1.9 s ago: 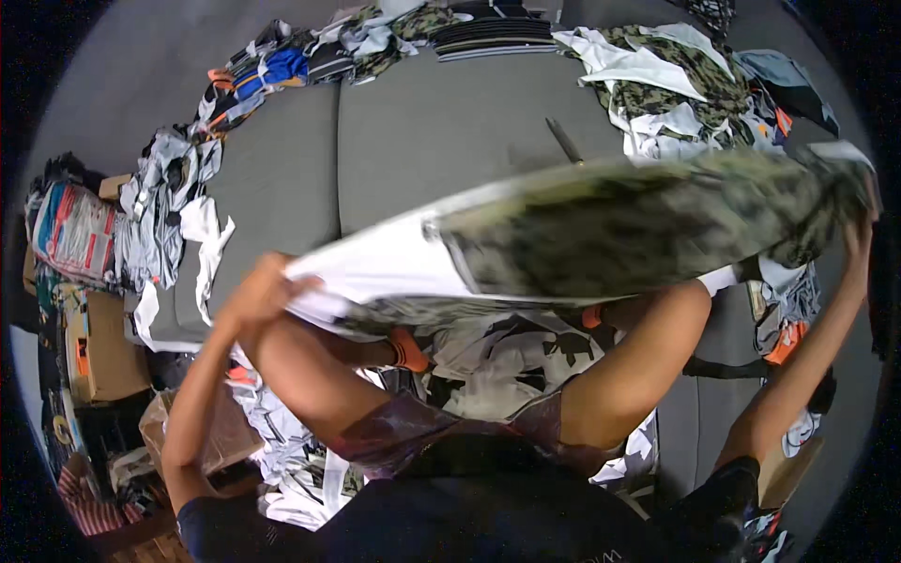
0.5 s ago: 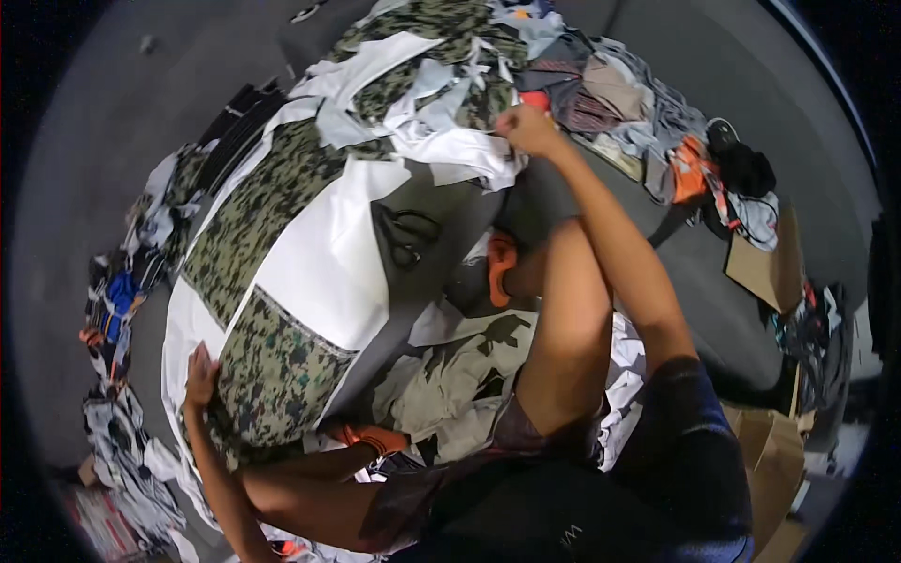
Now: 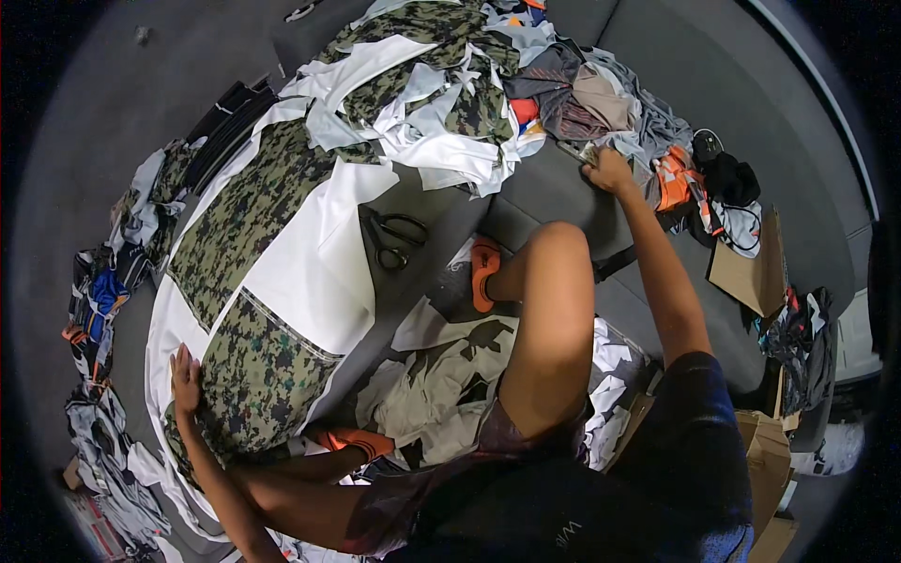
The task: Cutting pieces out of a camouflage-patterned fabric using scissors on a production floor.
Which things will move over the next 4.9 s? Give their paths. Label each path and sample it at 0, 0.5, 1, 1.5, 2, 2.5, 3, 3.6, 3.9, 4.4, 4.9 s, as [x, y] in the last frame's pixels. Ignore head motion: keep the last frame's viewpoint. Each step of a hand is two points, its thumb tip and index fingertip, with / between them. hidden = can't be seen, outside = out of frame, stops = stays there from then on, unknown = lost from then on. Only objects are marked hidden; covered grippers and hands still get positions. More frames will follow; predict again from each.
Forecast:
camouflage and white fabric sheet: [270, 274] [272, 273] [269, 275] [269, 276] [265, 276] [260, 300] [257, 281] [228, 291] [227, 292] [233, 288] [235, 323]
large black scissors: [383, 234] [383, 234] [383, 234] [383, 234] [383, 234] [382, 223] [389, 213] [405, 212] [459, 152] [396, 146] [344, 300]
smartphone: [579, 152] [578, 150] [584, 139] [605, 145] [600, 152] [593, 161] stops
left hand: [194, 364]/[185, 348] [194, 361]/[186, 345] [195, 366]/[188, 348] [195, 366]/[187, 348] [200, 358]/[191, 340] [258, 264]/[240, 244] [224, 209]/[221, 211] [334, 215]/[314, 197] [347, 154]/[341, 150] [329, 272]/[309, 250] [300, 434]/[297, 430]
right hand: [587, 169]/[598, 159] [587, 166]/[595, 153] [607, 159]/[602, 151] [619, 143]/[616, 141] [523, 138]/[523, 133] [405, 232]/[411, 215] [421, 229]/[427, 214] [432, 224]/[442, 217] [509, 162]/[501, 169] [439, 193]/[432, 186] [387, 318]/[402, 324]

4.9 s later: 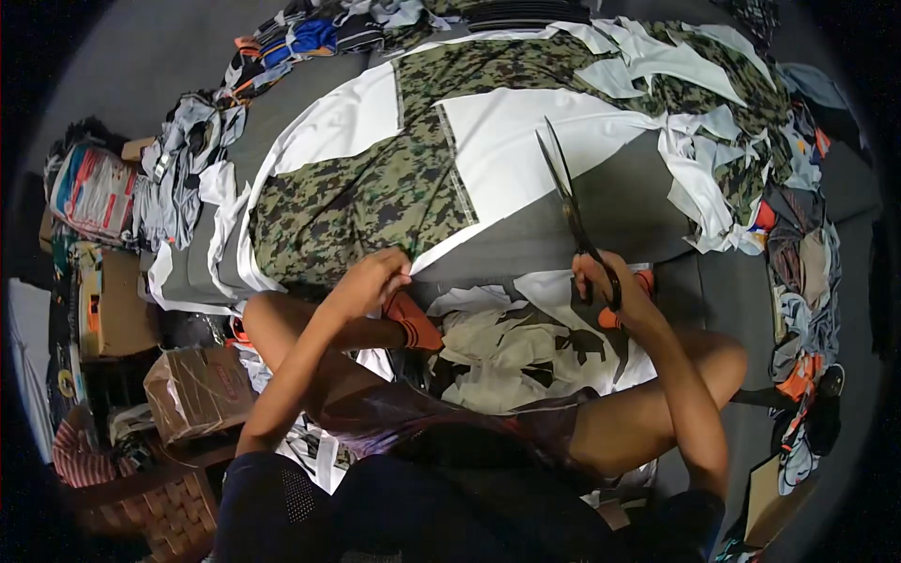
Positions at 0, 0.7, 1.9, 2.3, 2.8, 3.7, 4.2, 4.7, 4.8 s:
camouflage and white fabric sheet: [436, 148] [444, 140] [456, 145] [442, 128] [435, 127] [442, 125] [448, 133] stops
large black scissors: [574, 218] [658, 167] [606, 62] [618, 75] [547, 280] [512, 228] stops
left hand: [400, 276]/[401, 272] [588, 160]/[577, 144] [295, 96]/[285, 97] [411, 244]/[417, 215] [451, 173]/[450, 176] [485, 190]/[507, 158] [481, 194]/[508, 157] unknown
right hand: [578, 262]/[577, 277] [645, 187]/[639, 210] [603, 70]/[612, 60] [632, 106]/[647, 130] [552, 323]/[567, 344] [514, 272]/[538, 299] [509, 281]/[539, 304] stops

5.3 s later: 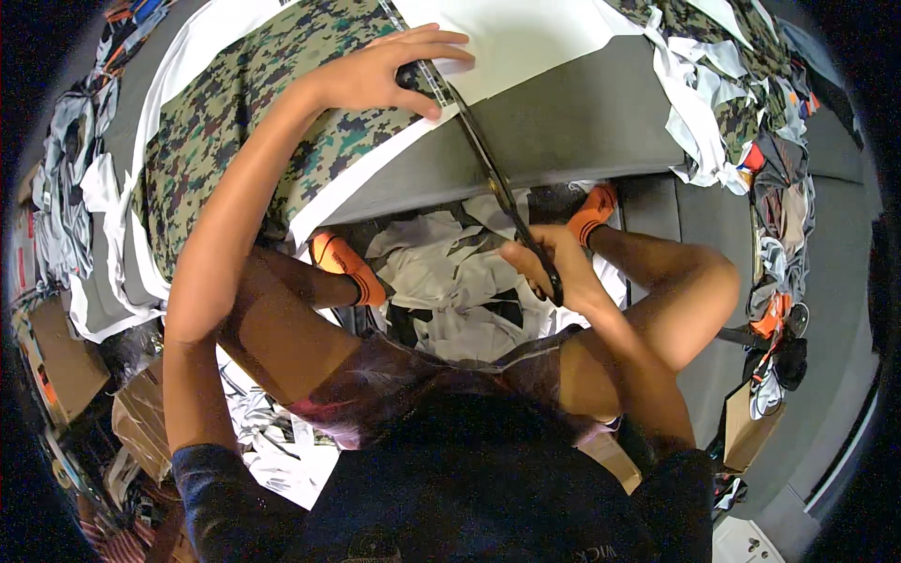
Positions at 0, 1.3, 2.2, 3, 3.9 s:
camouflage and white fabric sheet: [373, 35] hidden [366, 32] [369, 30] [364, 58]
large black scissors: [500, 186] [487, 163] [478, 134] [506, 160] [522, 52]
right hand: [496, 251]/[530, 276] [485, 220]/[519, 252] [475, 186]/[516, 222] [510, 210]/[546, 241] [545, 121]/[550, 107]

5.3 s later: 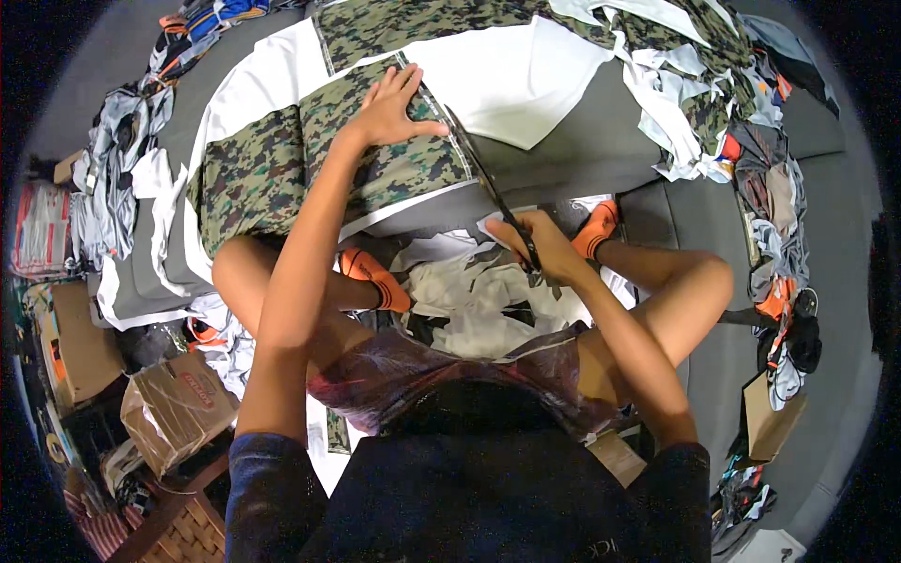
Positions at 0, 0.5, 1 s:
right hand: [492, 229]/[517, 254] [484, 209]/[515, 238] [486, 210]/[517, 242]

